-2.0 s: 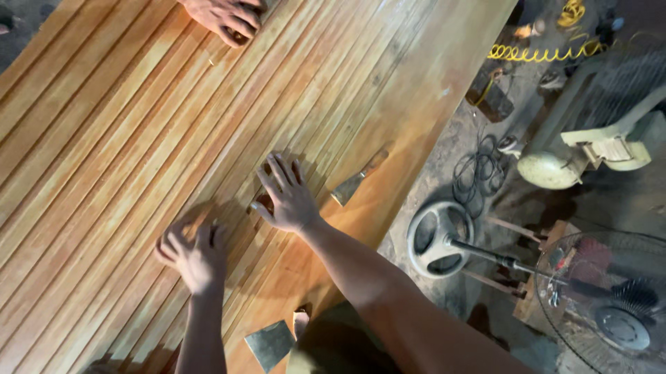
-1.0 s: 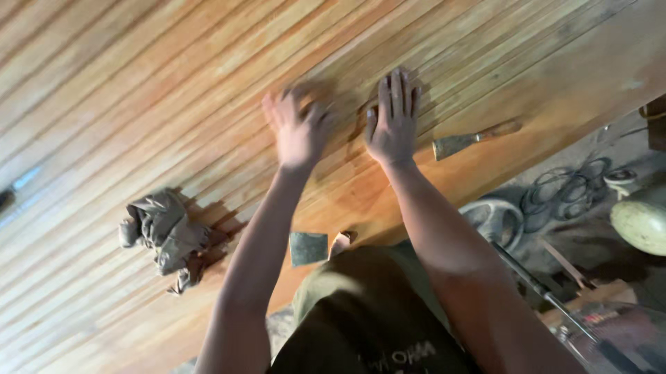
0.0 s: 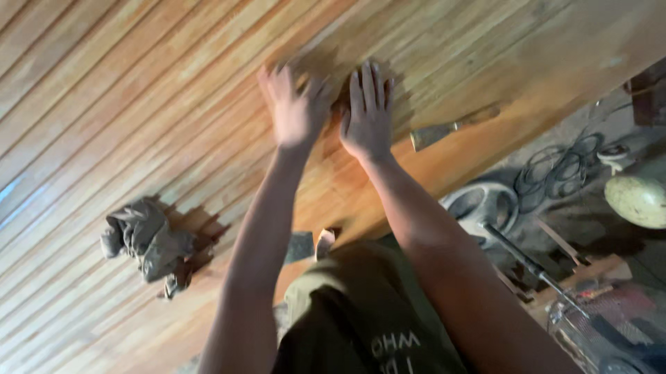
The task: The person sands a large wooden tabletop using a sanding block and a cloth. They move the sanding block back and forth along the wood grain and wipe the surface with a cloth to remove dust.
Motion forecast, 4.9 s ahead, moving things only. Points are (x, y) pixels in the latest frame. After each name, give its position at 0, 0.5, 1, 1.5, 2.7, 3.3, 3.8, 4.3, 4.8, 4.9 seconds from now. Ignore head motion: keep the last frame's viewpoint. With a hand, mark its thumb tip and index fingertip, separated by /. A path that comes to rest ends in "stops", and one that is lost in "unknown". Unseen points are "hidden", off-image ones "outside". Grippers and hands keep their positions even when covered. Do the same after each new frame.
small folded sandpaper block: (301, 81) (298, 82) (314, 75) (334, 51) (332, 53) (323, 49) (320, 45) (305, 57) (333, 42) (357, 20)
left hand: (325, 90)/(317, 74) (323, 97)/(319, 83) (337, 86)/(334, 73) (352, 69)/(350, 56) (358, 67)/(354, 58) (343, 69)/(341, 58) (340, 66)/(337, 61) (326, 79)/(322, 70) (350, 64)/(350, 47) (367, 52)/(365, 41)
right hand: (347, 104)/(356, 72) (477, 25)/(523, 8) (471, 37)/(514, 19) (467, 34)/(512, 23) (459, 38)/(505, 23) (455, 35)/(500, 22) (458, 32)/(506, 16) (458, 35)/(501, 26) (455, 39)/(501, 27) (456, 40)/(500, 28)

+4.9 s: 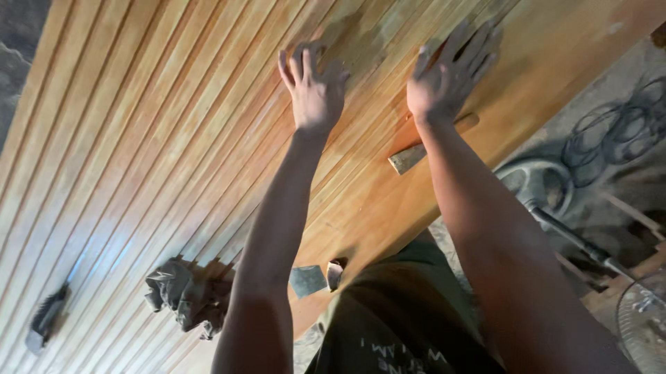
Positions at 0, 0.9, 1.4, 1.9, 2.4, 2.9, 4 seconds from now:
small folded sandpaper block: (318, 57) (349, 28) (355, 12) (302, 100) (308, 88) (318, 73) (311, 83)
left hand: (336, 84)/(331, 74) (369, 53)/(358, 49) (374, 41)/(368, 25) (329, 120)/(322, 113) (335, 108)/(329, 101) (341, 94)/(330, 83) (332, 91)/(328, 88)

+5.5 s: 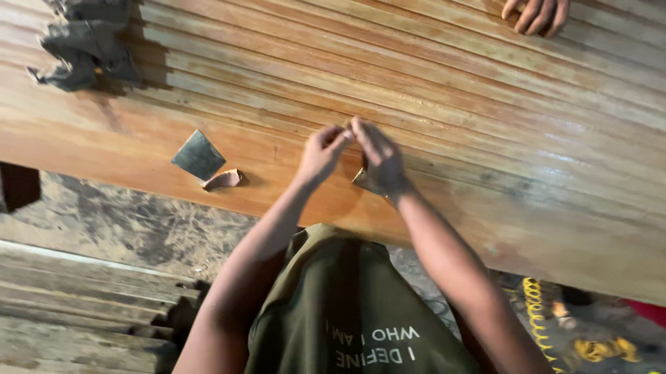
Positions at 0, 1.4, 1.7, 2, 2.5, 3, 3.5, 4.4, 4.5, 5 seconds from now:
small folded sandpaper block: (348, 128) (280, 82) (329, 99) (310, 90) (309, 90) (296, 85) (273, 81) (252, 81) (235, 68) (291, 83)
left hand: (346, 133)/(344, 133) (252, 108)/(217, 84) (256, 110)/(221, 86) (257, 109)/(222, 85) (256, 109)/(222, 84) (248, 110)/(210, 89) (246, 112)/(214, 90) stops
right hand: (368, 137)/(360, 118) (285, 137)/(290, 92) (317, 142)/(323, 96) (304, 140)/(309, 93) (302, 135)/(308, 89) (285, 134)/(293, 85) (263, 126)/(270, 79) (240, 130)/(249, 77) (228, 124)/(240, 69) (279, 139)/(292, 87)

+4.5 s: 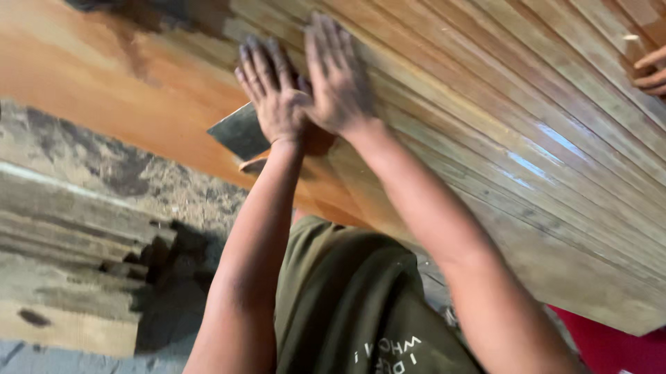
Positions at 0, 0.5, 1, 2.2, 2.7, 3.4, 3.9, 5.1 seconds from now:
small folded sandpaper block: (315, 25) (375, 62) (373, 62) (464, 124) (498, 147) (523, 160) (510, 122) (464, 97)
left hand: (299, 69)/(268, 33) (300, 77)/(267, 39) (297, 76)/(264, 40) (286, 69)/(254, 33) (284, 69)/(253, 31) (280, 66)/(251, 31) (365, 74)/(336, 26) (363, 93)/(340, 43)
right hand: (291, 96)/(318, 25) (344, 127)/(372, 65) (347, 129)/(379, 70) (435, 155)/(464, 126) (472, 157)/(490, 136) (496, 170)/(523, 155) (484, 136)/(522, 116) (446, 134)/(474, 103)

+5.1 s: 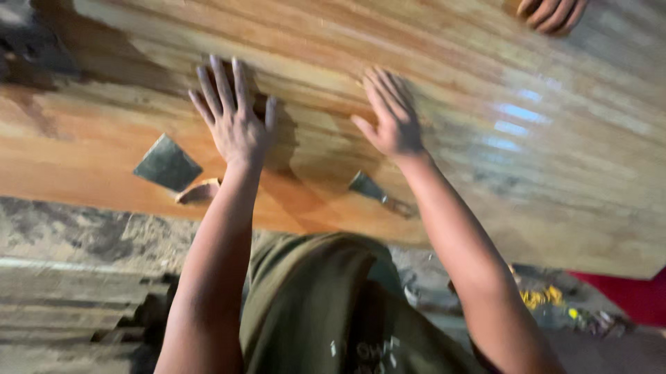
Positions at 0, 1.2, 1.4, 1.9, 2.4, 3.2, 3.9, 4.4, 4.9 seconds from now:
small folded sandpaper block: (367, 79) (366, 75) (372, 79) (397, 87) (404, 91) (413, 88) (378, 79) (397, 91) (358, 79)
right hand: (364, 118)/(378, 83) (347, 115)/(372, 75) (356, 123)/(375, 81) (374, 134)/(392, 85) (379, 139)/(396, 83) (387, 141)/(406, 83) (373, 144)/(392, 86) (379, 142)/(395, 83) (346, 136)/(351, 78)

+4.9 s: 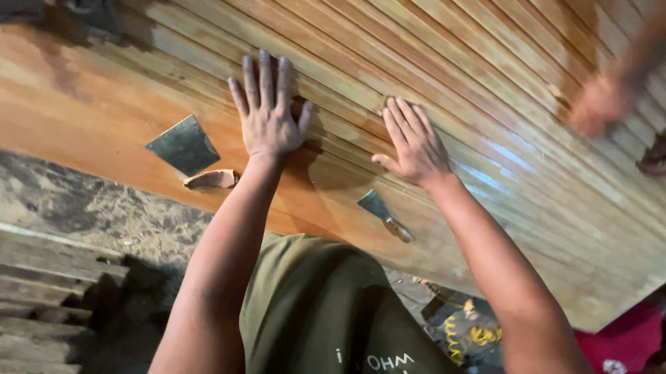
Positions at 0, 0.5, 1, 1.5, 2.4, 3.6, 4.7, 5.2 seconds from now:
small folded sandpaper block: (388, 104) (370, 83) (342, 72) (301, 50) (284, 38) (244, 13) (336, 71) (314, 52)
left hand: (310, 105)/(280, 58) (311, 105)/(281, 59) (313, 105)/(282, 60) (309, 104)/(268, 62) (262, 88)/(214, 50) (269, 93)/(231, 53) (267, 92)/(220, 54) (266, 89)/(219, 50)
right hand: (365, 154)/(381, 102) (340, 141)/(360, 80) (315, 126)/(335, 71) (281, 111)/(301, 52) (252, 108)/(274, 32) (213, 84)/outside (297, 128)/(324, 62) (286, 114)/(307, 47)

